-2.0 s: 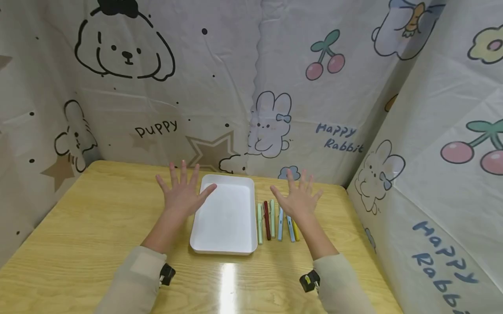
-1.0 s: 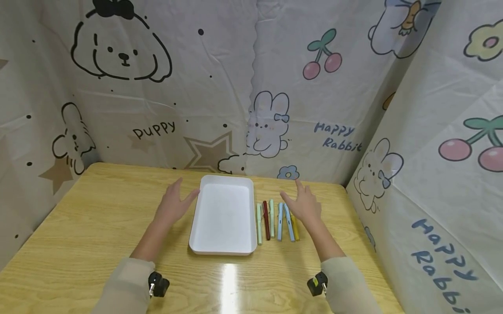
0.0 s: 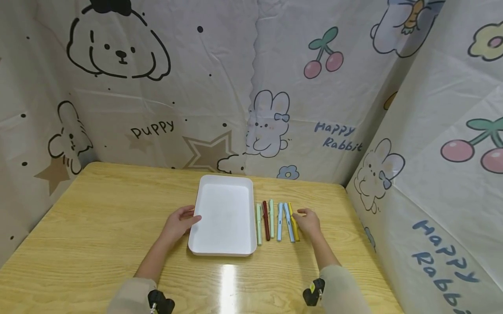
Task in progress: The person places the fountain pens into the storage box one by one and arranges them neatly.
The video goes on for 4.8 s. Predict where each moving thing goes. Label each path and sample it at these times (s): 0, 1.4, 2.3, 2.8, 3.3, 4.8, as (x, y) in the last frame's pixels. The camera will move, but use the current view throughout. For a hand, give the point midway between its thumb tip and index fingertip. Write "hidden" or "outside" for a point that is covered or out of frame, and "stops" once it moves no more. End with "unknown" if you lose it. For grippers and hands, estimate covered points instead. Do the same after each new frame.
yellow fountain pen: (294, 222) (300, 217) (295, 214) (287, 213) (277, 215) (253, 224)
right hand: (294, 211) (299, 216) (293, 213) (285, 211) (274, 214) (253, 221)

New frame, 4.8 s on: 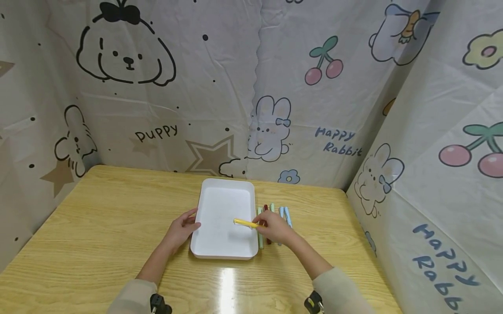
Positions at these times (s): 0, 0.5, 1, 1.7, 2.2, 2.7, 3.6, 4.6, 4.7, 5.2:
yellow fountain pen: (255, 226) (249, 228) (244, 232) (237, 236) (234, 238) (228, 241) (225, 246) (225, 249) stops
right hand: (254, 224) (248, 227) (243, 231) (237, 234) (233, 236) (228, 239) (226, 242) (225, 247) stops

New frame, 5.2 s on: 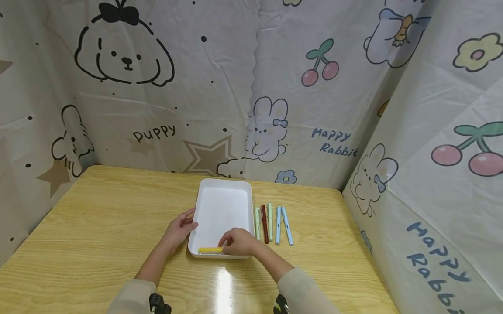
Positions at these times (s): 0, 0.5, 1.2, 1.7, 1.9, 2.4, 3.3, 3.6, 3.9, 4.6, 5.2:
right hand: (222, 247) (222, 240) (228, 231) (235, 222) (239, 217) (250, 212) (269, 205) (275, 205) (281, 206) (285, 213) (285, 216)

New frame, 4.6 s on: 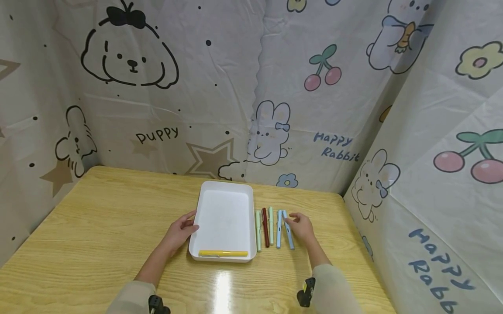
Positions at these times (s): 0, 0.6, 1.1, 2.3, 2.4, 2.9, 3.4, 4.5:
light blue fountain pen: (288, 230) (288, 230) (289, 230) (293, 226) (293, 225) (293, 223) (290, 219) (284, 220)

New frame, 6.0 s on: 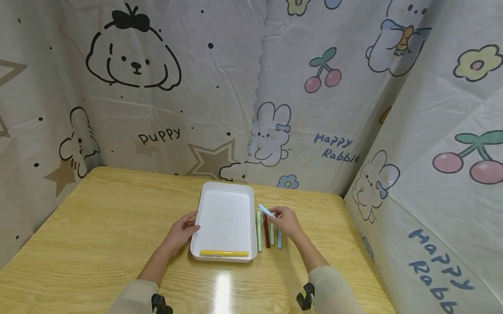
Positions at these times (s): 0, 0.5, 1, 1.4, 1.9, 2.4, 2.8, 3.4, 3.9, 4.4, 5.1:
light blue fountain pen: (275, 217) (272, 218) (268, 220) (263, 221) (258, 222) (251, 225) (247, 228) (240, 231) (232, 233) (227, 236) (223, 241)
right hand: (268, 213) (264, 213) (260, 216) (255, 218) (250, 219) (244, 223) (239, 226) (233, 229) (225, 231) (220, 234) (217, 240)

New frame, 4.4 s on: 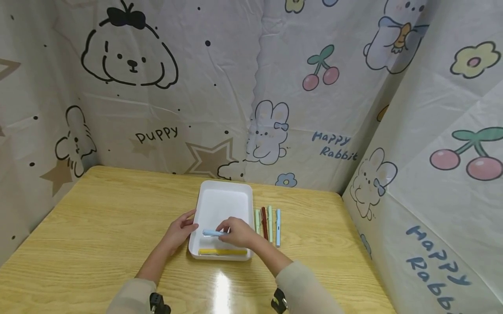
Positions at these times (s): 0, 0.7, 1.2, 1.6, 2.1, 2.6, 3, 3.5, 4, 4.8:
light blue fountain pen: (226, 235) (222, 240) (222, 242) (222, 243) stops
right hand: (219, 233) (215, 238) (215, 241) (215, 241) (215, 242) (215, 243) (215, 244) (215, 242) (220, 234) (230, 223)

